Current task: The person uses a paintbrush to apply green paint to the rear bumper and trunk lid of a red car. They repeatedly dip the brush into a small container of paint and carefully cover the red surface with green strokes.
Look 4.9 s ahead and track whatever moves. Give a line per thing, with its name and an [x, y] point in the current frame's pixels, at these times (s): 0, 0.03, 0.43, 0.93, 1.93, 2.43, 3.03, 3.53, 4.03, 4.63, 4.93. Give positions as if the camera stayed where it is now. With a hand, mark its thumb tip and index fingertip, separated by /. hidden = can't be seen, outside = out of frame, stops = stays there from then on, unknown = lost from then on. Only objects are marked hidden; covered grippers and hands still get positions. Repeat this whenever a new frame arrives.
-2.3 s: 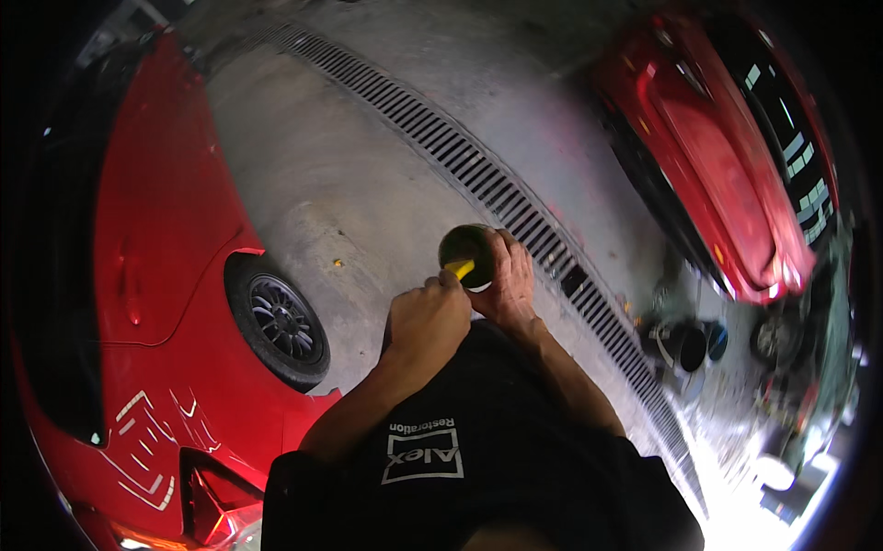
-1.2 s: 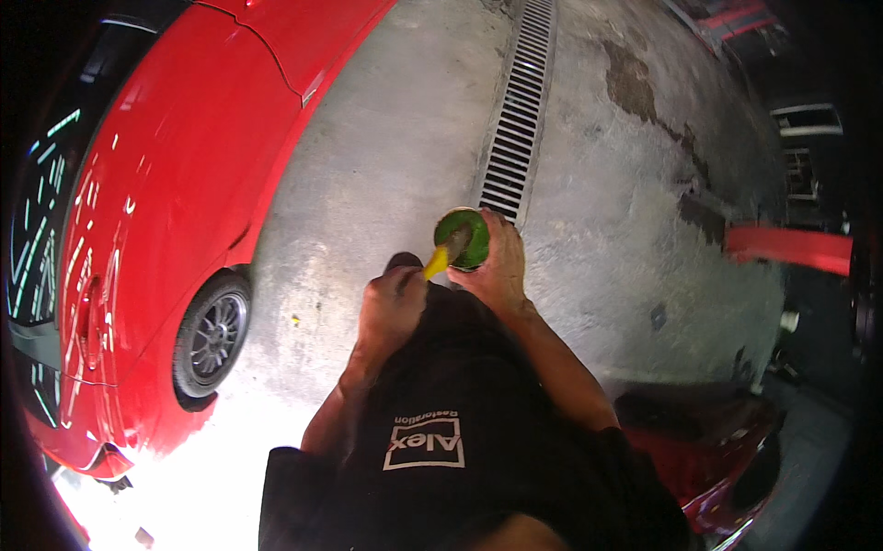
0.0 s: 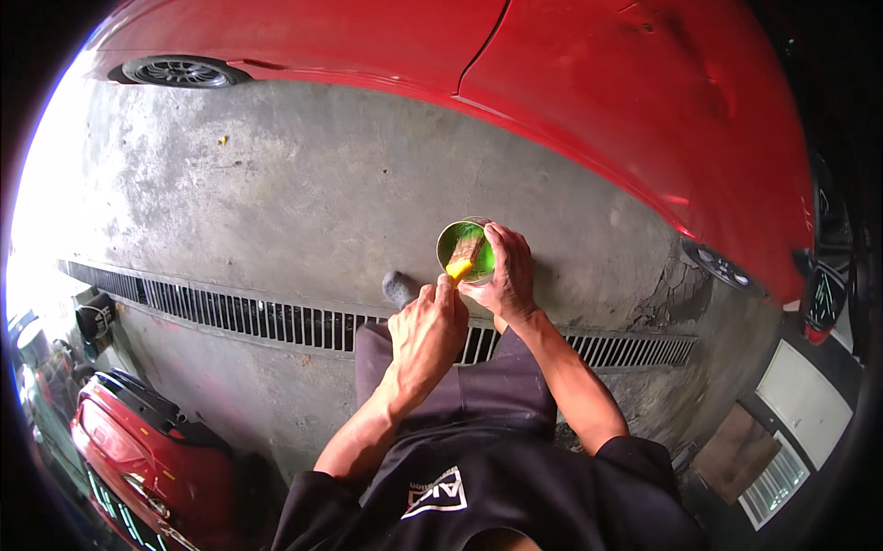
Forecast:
yellow-handled paintbrush: [459, 269] [460, 262] [435, 228] [391, 211] [367, 182] [385, 173] [407, 152] [410, 156] [410, 158] [404, 158] [408, 164]
small can of green paint: [466, 249] [467, 246] [443, 209] [428, 193] [424, 201] stops
red car front door: [635, 96] [635, 96] [635, 96] [635, 96] [635, 96] [635, 96] [668, 104] [687, 77] [695, 78] [662, 41] [657, 60]
left hand: [455, 296]/[448, 287] [457, 289]/[451, 280] [428, 246]/[427, 241] [393, 222]/[397, 216] [379, 188]/[377, 183] [399, 178]/[399, 176] [424, 152]/[430, 149] [416, 155]/[422, 152] [418, 157]/[425, 156] [413, 158]/[417, 155] [421, 165]/[426, 163]
right hand: [461, 280]/[484, 229] [463, 276]/[482, 226] [446, 232]/[458, 187] [424, 211]/[437, 175] [690, 13]/[702, 5] unknown

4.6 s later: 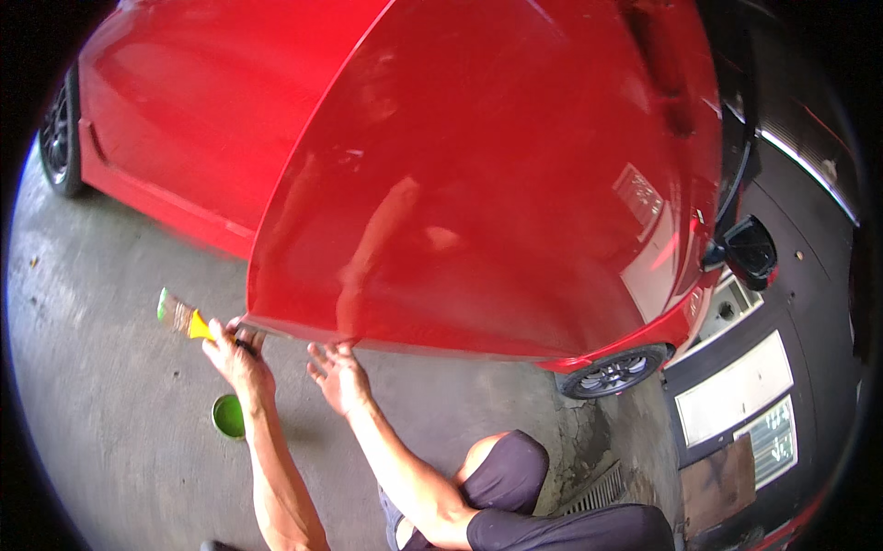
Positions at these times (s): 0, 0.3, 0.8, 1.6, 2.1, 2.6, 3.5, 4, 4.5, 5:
yellow-handled paintbrush: [197, 325] [203, 338] [273, 377] [289, 357] [279, 358] [284, 362] [265, 361] [276, 365] [279, 356] [286, 368]
red car front door: [490, 193] [483, 216] [486, 219] [485, 199] stops
left hand: [211, 324]/[218, 328] [222, 340]/[230, 343] [287, 395]/[281, 389] [298, 370]/[306, 369] [292, 371]/[299, 367] [291, 373]/[300, 367] [275, 373]/[284, 371] [284, 376]/[288, 372] [291, 373]/[292, 369] [300, 382]/[300, 378]

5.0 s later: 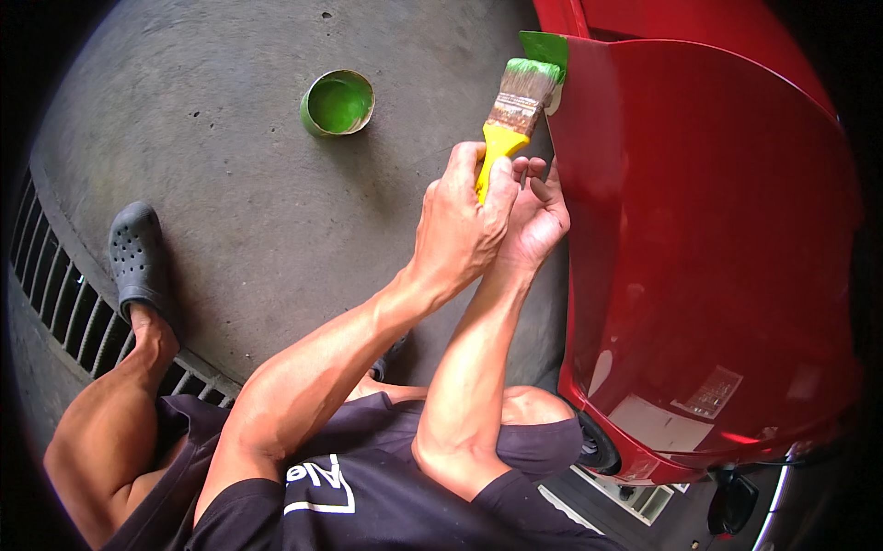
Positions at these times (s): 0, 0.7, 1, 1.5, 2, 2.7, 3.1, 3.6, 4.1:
yellow-handled paintbrush: [506, 134] [511, 157] [512, 157] [498, 152] [488, 154] [505, 105] [515, 106] [519, 119] [512, 113]
left hand: [509, 163]/[497, 158] [506, 181]/[489, 177] [505, 182]/[489, 179] [498, 183]/[482, 178] [490, 180]/[477, 175] [508, 130]/[494, 131] [515, 128]/[497, 132] [516, 142]/[499, 142] [511, 143]/[494, 141]

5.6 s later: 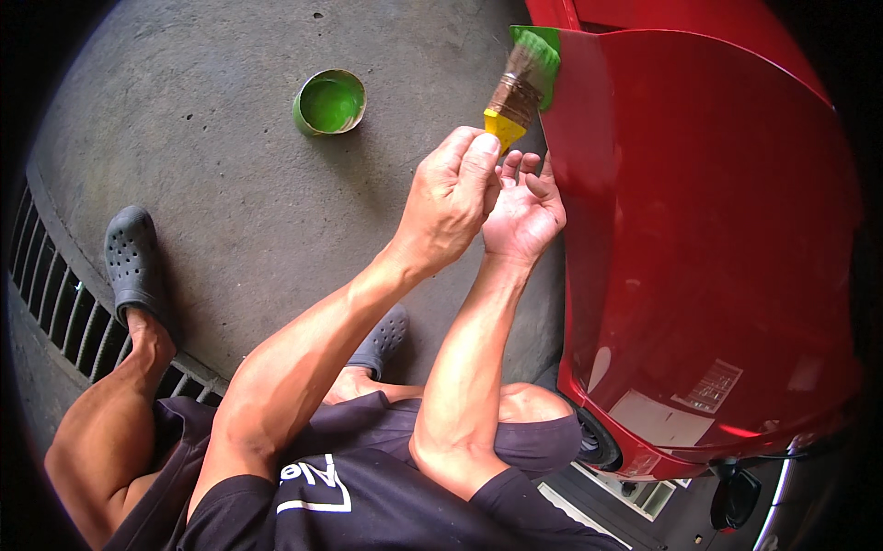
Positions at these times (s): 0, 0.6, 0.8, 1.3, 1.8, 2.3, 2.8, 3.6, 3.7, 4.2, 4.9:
yellow-handled paintbrush: [506, 121] [504, 131] [506, 127] [494, 147] [494, 159] [498, 138] [498, 127] [331, 125] [322, 117] [335, 117] [517, 135]
left hand: [493, 139]/[501, 159] [490, 149]/[494, 161] [492, 146]/[496, 157] [484, 163]/[482, 174] [483, 177]/[480, 177] [487, 158]/[485, 164] [488, 146]/[485, 148] [337, 166]/[317, 129] [329, 151]/[316, 119] [337, 151]/[321, 136] [494, 182]/[493, 141]

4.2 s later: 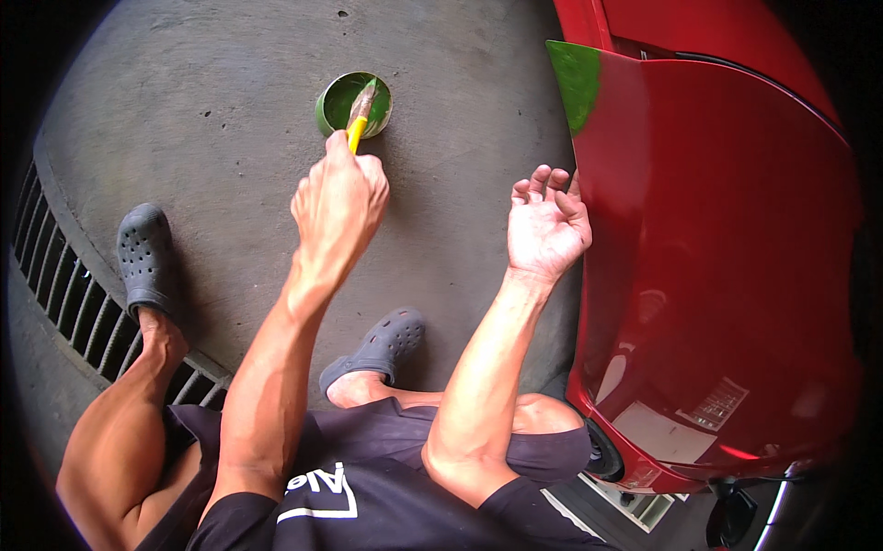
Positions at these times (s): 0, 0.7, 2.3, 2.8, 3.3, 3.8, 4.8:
yellow-handled paintbrush: [357, 123] [546, 153] [529, 174] [530, 111] [533, 106] [533, 136] [520, 130]
left hand: [359, 158]/[342, 141] [522, 201]/[521, 157] [498, 210]/[502, 169] [504, 163]/[503, 112] [512, 161]/[510, 107] [505, 190]/[508, 134] [497, 180]/[500, 131]

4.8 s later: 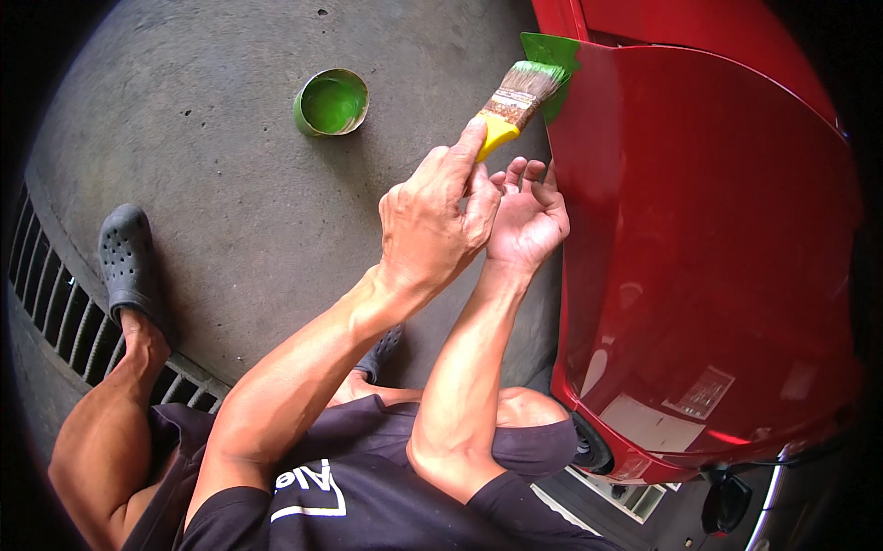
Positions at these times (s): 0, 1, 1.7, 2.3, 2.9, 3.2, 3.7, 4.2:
yellow-handled paintbrush: [498, 123] [508, 114] [511, 160] [501, 158] [457, 63] [457, 51] [435, 63] [166, 15]
red car front door: [701, 248] [715, 246] [714, 251] [716, 251] [722, 264] [720, 257] [748, 285] [736, 335]
left hand: [475, 172]/[478, 124] [486, 164]/[483, 135] [489, 203]/[492, 173] [482, 204]/[482, 169] [437, 104]/[435, 74] [420, 90]/[433, 57] [385, 80]/[397, 69] unknown
right hand: [540, 185]/[551, 164] [544, 192]/[554, 173] [544, 191]/[553, 168] [545, 183]/[544, 166] [540, 191]/[553, 173] [536, 188]/[550, 174] [525, 201]/[540, 182] [507, 221]/[512, 205]

